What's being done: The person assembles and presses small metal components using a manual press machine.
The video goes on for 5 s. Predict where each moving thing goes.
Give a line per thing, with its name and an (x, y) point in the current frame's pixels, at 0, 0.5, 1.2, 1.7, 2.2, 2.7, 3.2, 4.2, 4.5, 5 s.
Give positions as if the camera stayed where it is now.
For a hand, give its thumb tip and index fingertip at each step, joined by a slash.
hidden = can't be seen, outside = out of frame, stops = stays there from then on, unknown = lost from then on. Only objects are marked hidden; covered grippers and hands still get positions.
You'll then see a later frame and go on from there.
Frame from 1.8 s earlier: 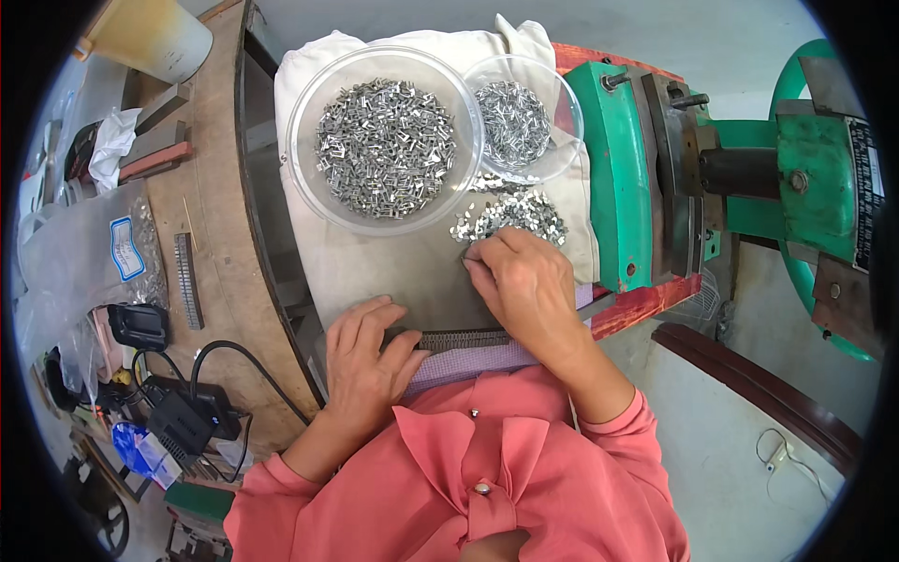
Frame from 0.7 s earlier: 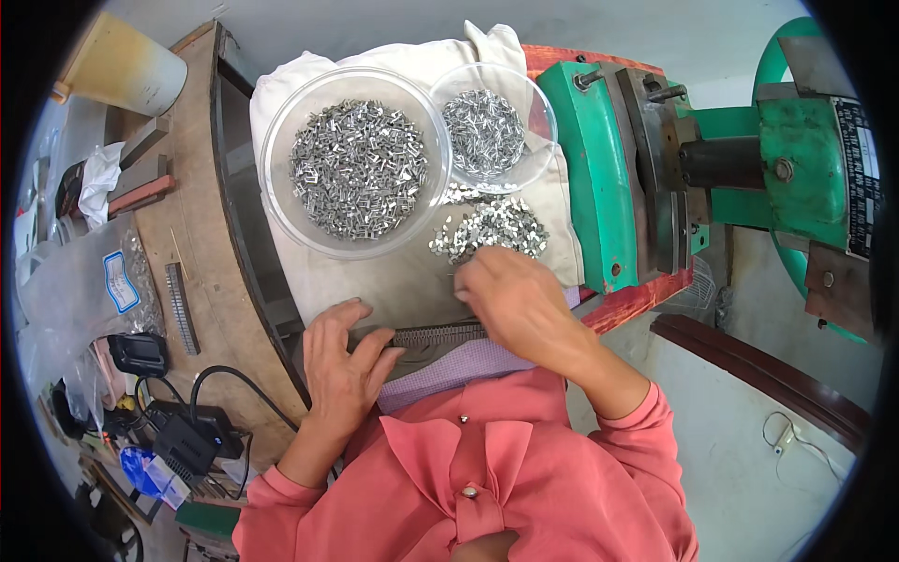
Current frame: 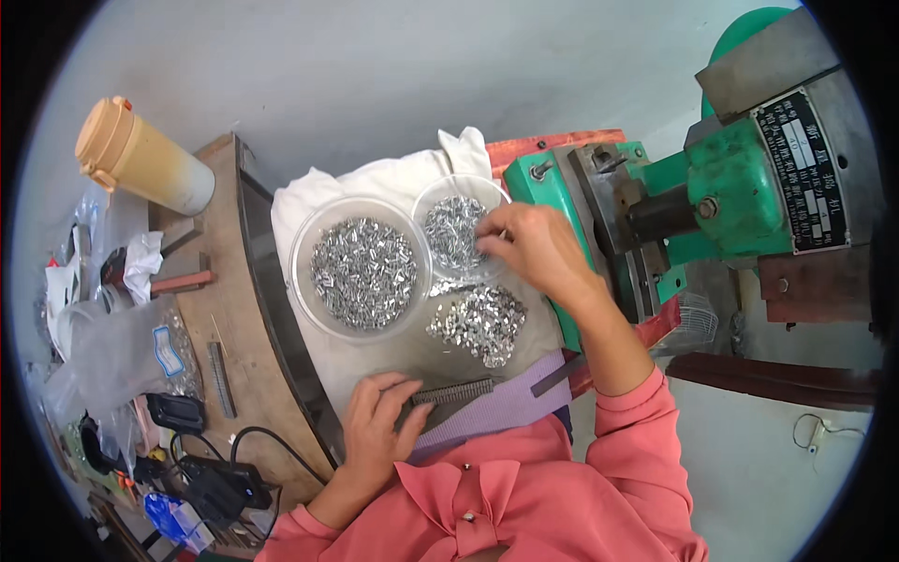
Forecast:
left hand: (425, 408)/(413, 384) (457, 373)/(454, 350) (467, 255)/(465, 232) (462, 235)/(461, 223) (469, 239)/(472, 235) (458, 262)/(454, 254) (440, 378)/(439, 366) (422, 414)/(407, 386) (407, 414)/(396, 392) (411, 413)/(403, 398)
right hand: (483, 246)/(482, 235) (443, 254)/(442, 243) (475, 240)/(470, 239) (480, 225)/(466, 224) (478, 223)/(469, 223) (470, 237)/(470, 239) (510, 370)/(513, 365) (503, 387)/(505, 380) stops

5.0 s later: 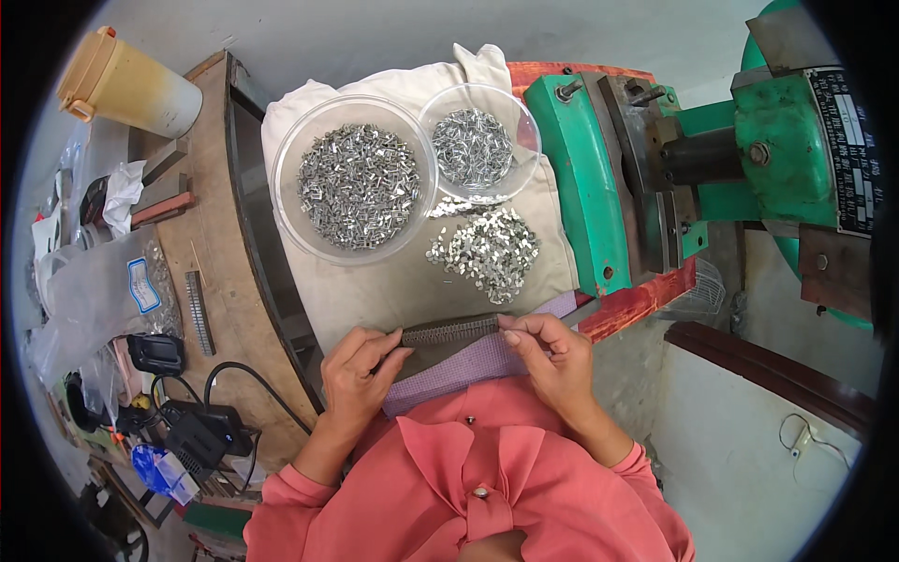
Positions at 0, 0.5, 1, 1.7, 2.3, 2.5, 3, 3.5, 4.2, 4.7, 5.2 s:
slotted dark metal jig bar: (451, 332) (455, 313) (464, 313) (462, 314) (463, 314) (462, 315) (463, 314) hidden hidden (465, 313) (465, 313)
left hand: (403, 352)/(395, 335) (410, 331)/(402, 315) (417, 330)/(412, 312) stops
right hand: (505, 334)/(508, 327) (510, 311)/(508, 311) (515, 301)/(516, 293) (490, 298)/(492, 290) (482, 308)/(483, 298) (479, 308)/(480, 297) (486, 305)/(486, 293) (485, 307)/(487, 293) (499, 302)/(501, 292) (508, 304)/(504, 292) (500, 298)/(505, 289)

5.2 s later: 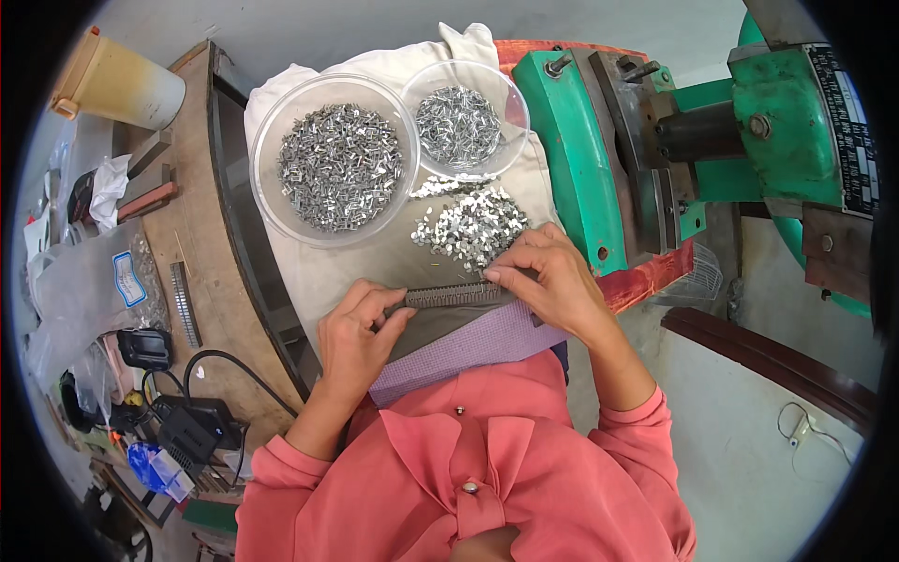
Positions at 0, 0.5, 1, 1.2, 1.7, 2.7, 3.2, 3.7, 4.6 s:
slotted dark metal jig bar: (453, 296) (453, 295) hidden hidden hidden (435, 311) (413, 316) (409, 305) (436, 321)
flat gray metal strip: (537, 319) hidden hidden hidden hidden (559, 310) (413, 312) (415, 316) (436, 315)
right hand: (491, 281)/(496, 271) (485, 288)/(487, 276) (485, 287)/(487, 276) (485, 284)/(490, 277) (490, 286)/(492, 278) (563, 324)/(567, 303) (448, 319)/(436, 300) (448, 324)/(433, 304) (478, 321)/(479, 304)

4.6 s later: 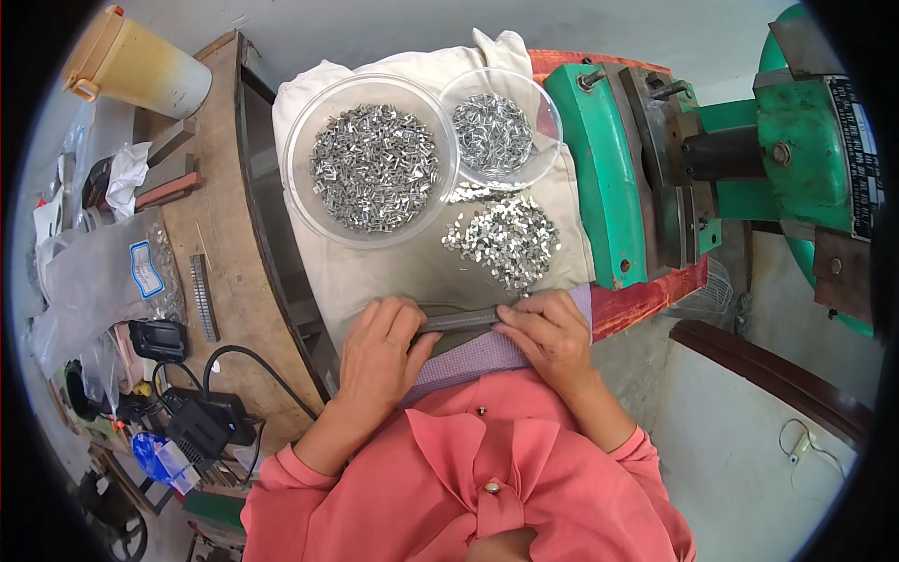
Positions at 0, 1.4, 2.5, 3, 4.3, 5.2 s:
slotted dark metal jig bar: (459, 325) (467, 330) (480, 336) (726, 304) (705, 231) (691, 173)
flat gray metal strip: (459, 319) (467, 326) (481, 334) (726, 303) (706, 229) (691, 171)
left hand: (426, 336)/(417, 318) (438, 342)/(439, 324) (421, 356)/(438, 326) (651, 260)/(665, 251) (634, 245)/(674, 222) (634, 269)/(656, 189)
right hand: (499, 326)/(503, 309) (503, 324)/(507, 316) (506, 337)/(509, 319) (675, 311)/(693, 304) (673, 228)/(672, 215) (715, 248)/(722, 241)

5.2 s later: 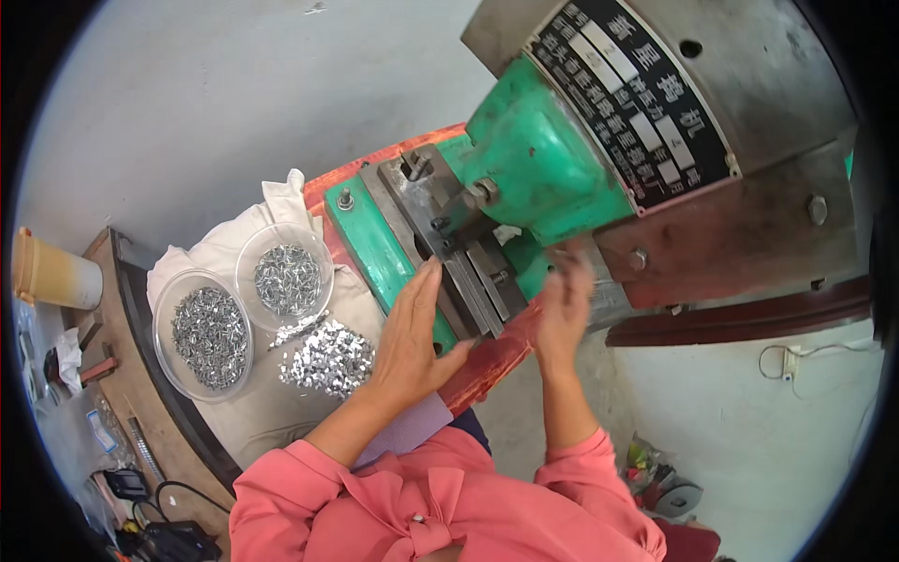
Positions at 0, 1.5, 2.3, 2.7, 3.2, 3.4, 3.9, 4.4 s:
left hand: (462, 341)/(443, 267) (467, 278)/(428, 209) (467, 282)/(430, 208) (463, 284)/(426, 211) (460, 281)/(425, 210) (466, 280)/(433, 209) (458, 280)/(425, 214) (458, 282)/(422, 212)
right hand: (556, 280)/(565, 268) (811, 215)/(803, 204) (847, 143)/(838, 173) (833, 146)/(828, 169) (835, 108)/(832, 112) (791, 172)/(800, 167) (834, 131)/(827, 146) (754, 114)/(746, 115)

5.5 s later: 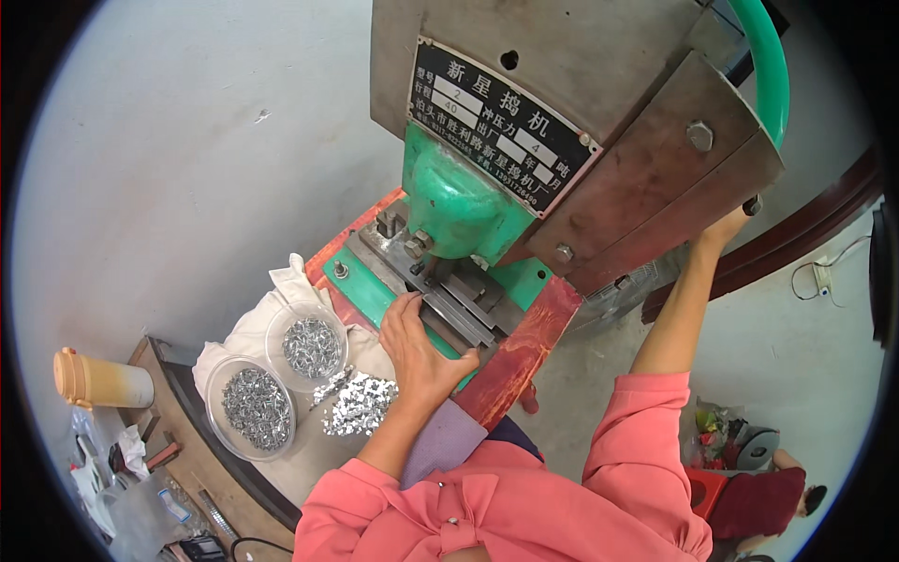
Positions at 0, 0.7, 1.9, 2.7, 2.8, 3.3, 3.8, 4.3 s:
slotted dark metal jig bar: (459, 315) (459, 315) (473, 322) (278, 403) (262, 408) (266, 400) (233, 431) (240, 431)
flat gray metal strip: (459, 312) (459, 312) (472, 319) (276, 402) (258, 405) (246, 408) hidden hidden
left hand: (465, 347)/(416, 295) (471, 356)/(417, 286) (442, 377)/(434, 357) (282, 437)/(279, 416) (278, 439)/(268, 415) (272, 440)/(260, 421) (281, 447)/(261, 427) (286, 442)/(269, 435)
right hand: (735, 162)/(726, 160) (504, 279)/(504, 280) (491, 350)/(516, 344) (280, 389)/(279, 376) (256, 393)/(259, 382) (246, 383)/(247, 383) (250, 433)/(230, 410) (238, 423)/(231, 411)

